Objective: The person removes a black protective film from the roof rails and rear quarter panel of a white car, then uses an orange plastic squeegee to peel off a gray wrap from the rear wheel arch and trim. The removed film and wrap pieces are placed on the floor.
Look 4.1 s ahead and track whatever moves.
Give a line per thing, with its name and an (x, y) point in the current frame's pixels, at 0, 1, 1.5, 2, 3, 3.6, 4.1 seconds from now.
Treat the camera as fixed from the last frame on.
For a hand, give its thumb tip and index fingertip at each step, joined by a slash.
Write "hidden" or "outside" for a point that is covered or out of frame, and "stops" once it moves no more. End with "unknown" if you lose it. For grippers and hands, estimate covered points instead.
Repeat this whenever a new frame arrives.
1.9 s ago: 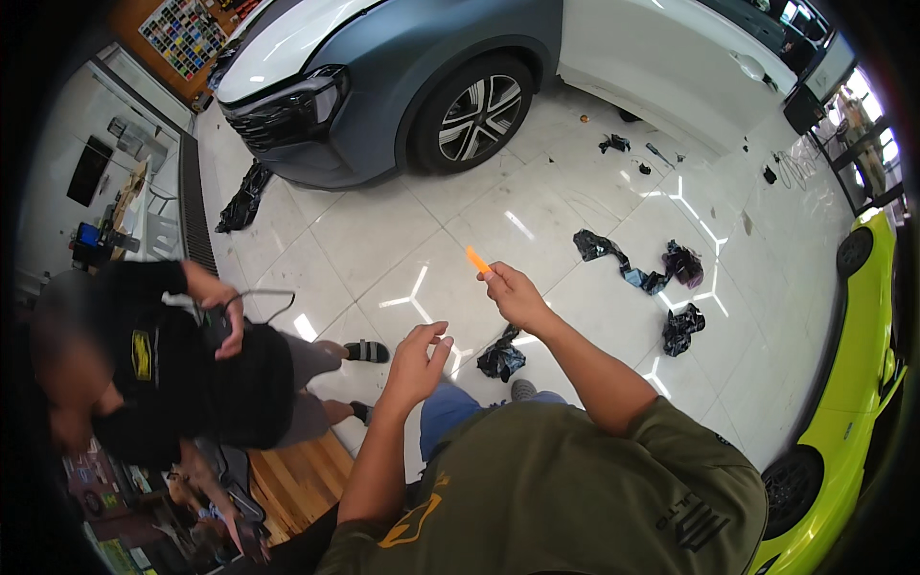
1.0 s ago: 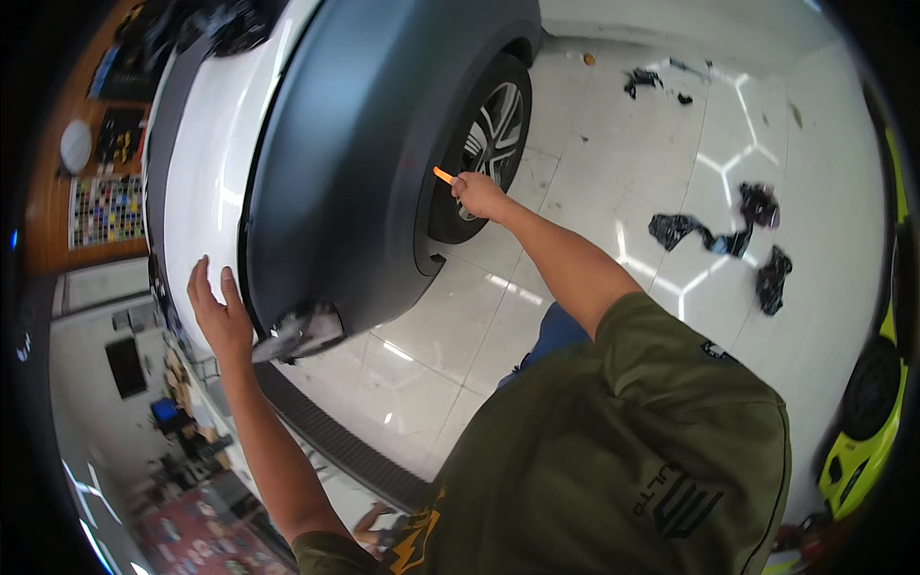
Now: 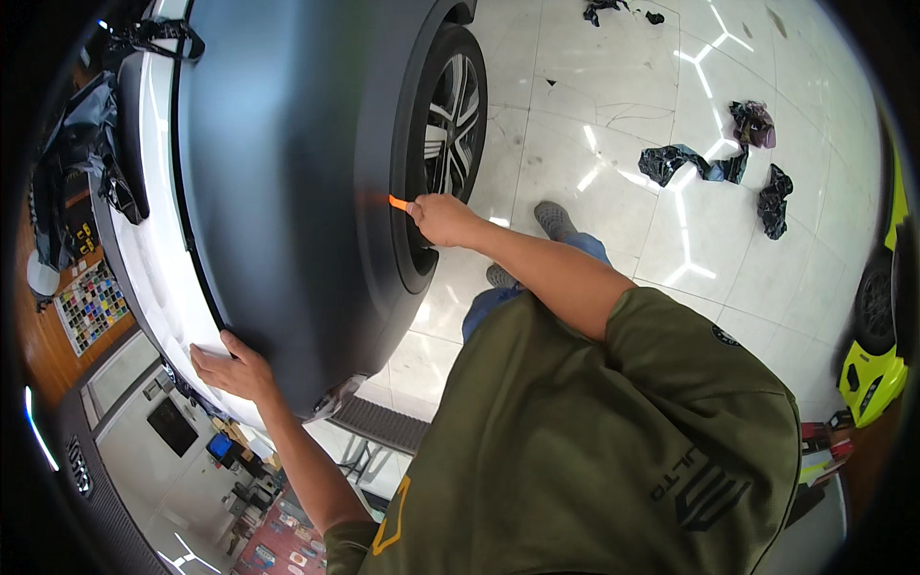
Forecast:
orange plastic pry tool: (402, 206) (463, 1) (459, 1) outside (559, 50) (523, 4) outside
left hand: (224, 332)/(190, 346) (164, 275)/(158, 308) (159, 280)/(155, 319) (152, 290)/(150, 325) (378, 197)/(356, 208) (453, 15)/(442, 18) (453, 20)/(442, 19)
right hand: (409, 206)/(422, 218) (470, 2)/(474, 11) (476, 6)/(472, 10) outside/(462, 6) (566, 57)/(562, 55) (530, 6)/(525, 7) (480, 3)/(481, 5)

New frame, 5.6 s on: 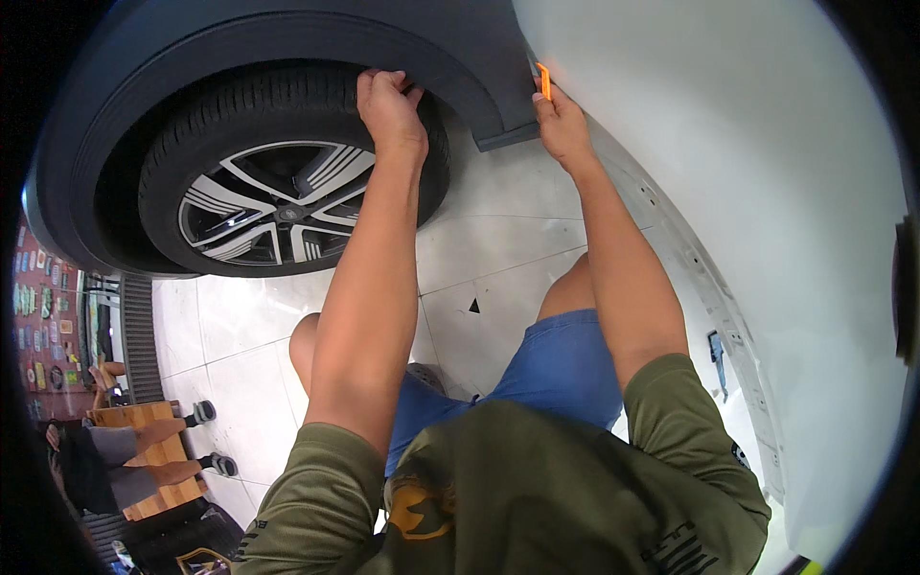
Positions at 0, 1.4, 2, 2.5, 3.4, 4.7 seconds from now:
orange plastic pry tool: (545, 83) (581, 282) (573, 292) (562, 307) (558, 328) (556, 286)
left hand: (397, 73)/(395, 68) (480, 135)/(487, 126) (485, 132)/(505, 123) (472, 130)/(500, 114) (475, 123)/(496, 110) (482, 136)/(488, 127)
right hand: (539, 93)/(538, 84) (582, 301)/(583, 277) (577, 313)/(578, 289) (566, 328)/(568, 300) (572, 353)/(573, 323) (559, 303)/(561, 276)

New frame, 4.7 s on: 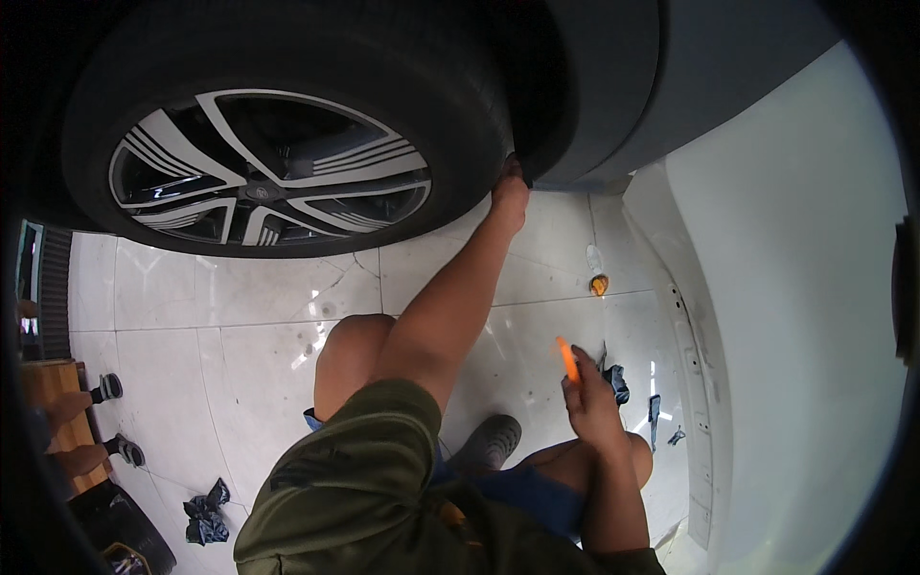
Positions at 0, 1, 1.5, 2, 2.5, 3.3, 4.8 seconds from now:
dark gray wheel arch trim: (618, 86) (618, 86) (618, 86) (618, 86) (618, 86) (215, 94) (172, 142)

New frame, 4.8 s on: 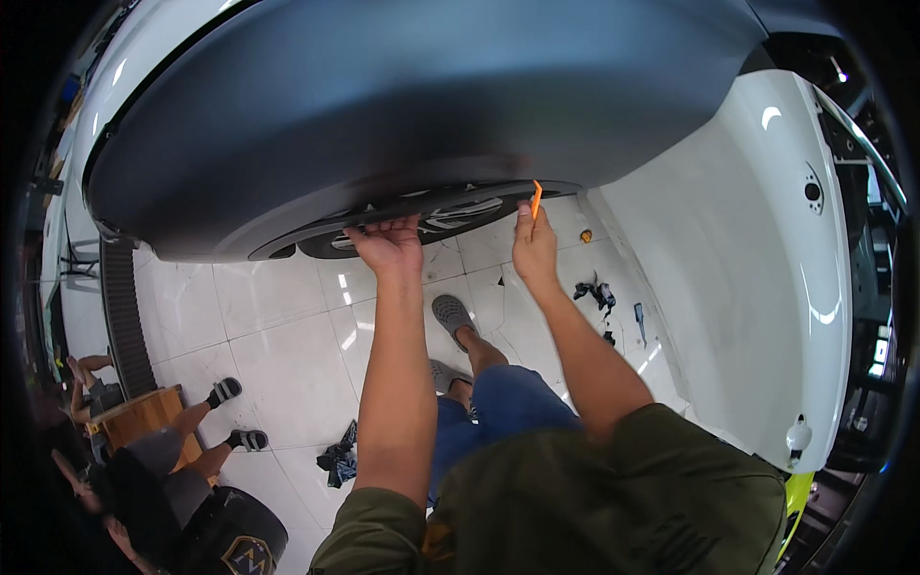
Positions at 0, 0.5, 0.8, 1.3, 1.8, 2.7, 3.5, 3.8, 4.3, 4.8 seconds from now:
orange plastic pry tool: (536, 203) (521, 184) (532, 183) (554, 189) (553, 187) (608, 244) (566, 190) (588, 190) (578, 189) (581, 188)
dark gray wheel arch trim: (410, 208) (415, 198) (419, 199) (414, 208) (397, 208) (436, 202) (452, 196) (456, 195) (462, 190) (464, 191)
left hand: (344, 225)/(375, 203) (344, 224)/(376, 193) (343, 224)/(372, 197) (358, 222)/(388, 195) (365, 239)/(398, 225) (465, 201)/(478, 182) (469, 187)/(484, 173) (473, 185)/(491, 171) (496, 185)/(515, 174) (516, 178)/(518, 163)
right hand: (528, 209)/(520, 207) (538, 220)/(543, 200) (546, 210)/(553, 197) (565, 211)/(565, 207) (572, 215)/(569, 213) (597, 259)/(602, 250) (579, 219)/(580, 210) (595, 212)/(596, 205) (586, 215)/(591, 199) (590, 215)/(594, 197)

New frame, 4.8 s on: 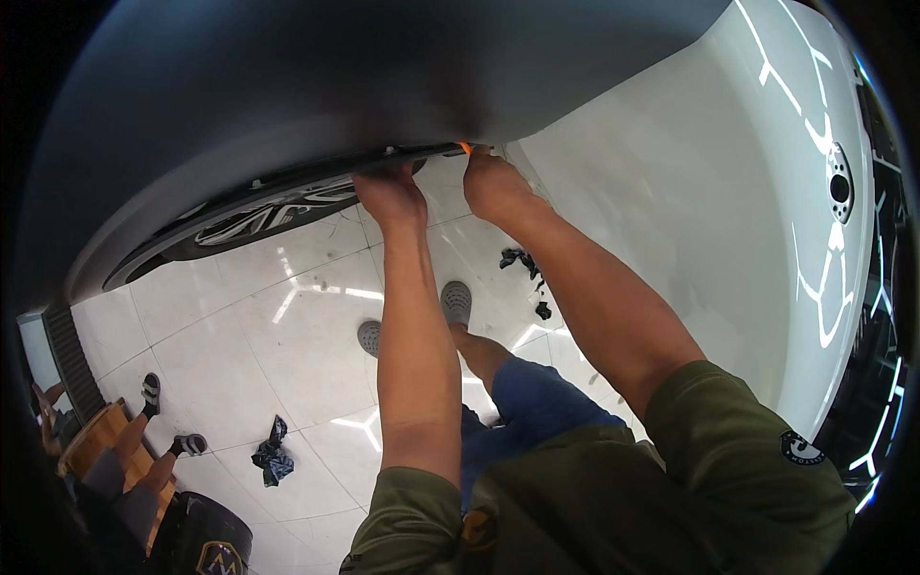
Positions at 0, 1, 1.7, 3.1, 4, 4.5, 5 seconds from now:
orange plastic pry tool: (467, 148) (482, 155) (473, 133) (454, 149) (467, 141) (476, 176) (458, 151)
dark gray wheel arch trim: (295, 181) (339, 173) (344, 127) (370, 182) (393, 207) (377, 196) (420, 175)
left hand: (353, 152)/(362, 129) (348, 167)/(366, 141) (396, 157)/(412, 126) (458, 174)/(436, 162) (461, 191)/(439, 174) (459, 192)/(430, 172) (459, 166)/(437, 155)
right hand: (480, 184)/(489, 158) (492, 173)/(490, 169) (483, 160)/(482, 155) (462, 165)/(459, 163) (468, 166)/(475, 150) (471, 167)/(465, 167) (487, 126)/(471, 118)

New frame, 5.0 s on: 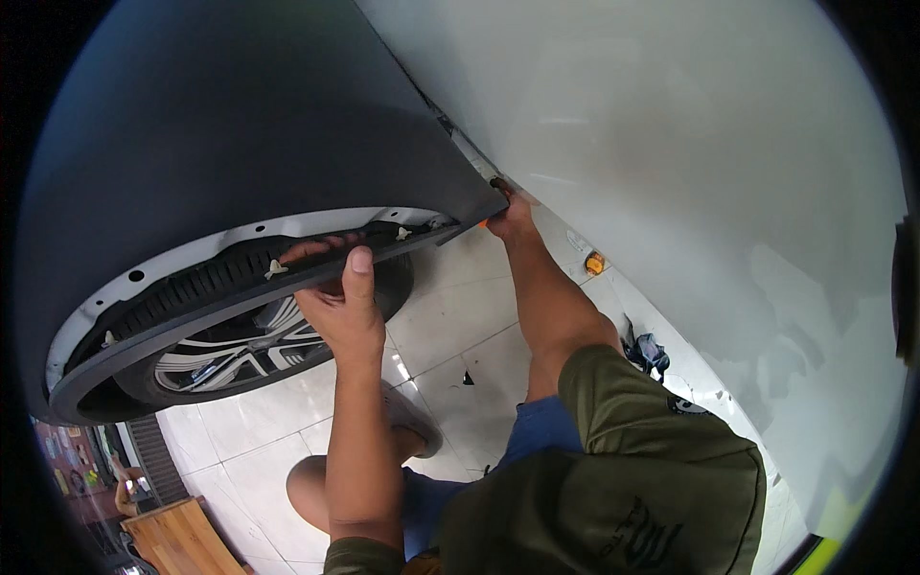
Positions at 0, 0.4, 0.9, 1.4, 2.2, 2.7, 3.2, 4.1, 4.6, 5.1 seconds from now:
orange plastic pry tool: (486, 221) (491, 218) (537, 220) (213, 346) (71, 437) (67, 429) (85, 407) (83, 405) (90, 405) hidden
dark gray wheel arch trim: (252, 298) (249, 342) (99, 329) (73, 352) (101, 328) (97, 353) (127, 316) (125, 321) (92, 411) (92, 411)
left hand: (363, 252)/(331, 242) (400, 270)/(349, 256) (116, 391)/(80, 394) (71, 381)/(57, 377) (88, 390)/(72, 371) (78, 391)/(60, 378) (80, 396)/(70, 376) (101, 447)/(69, 414) unknown
right hand: (513, 172)/(489, 168) (503, 177)/(486, 171) (531, 201)/(524, 205) (234, 386)/(217, 327) unknown

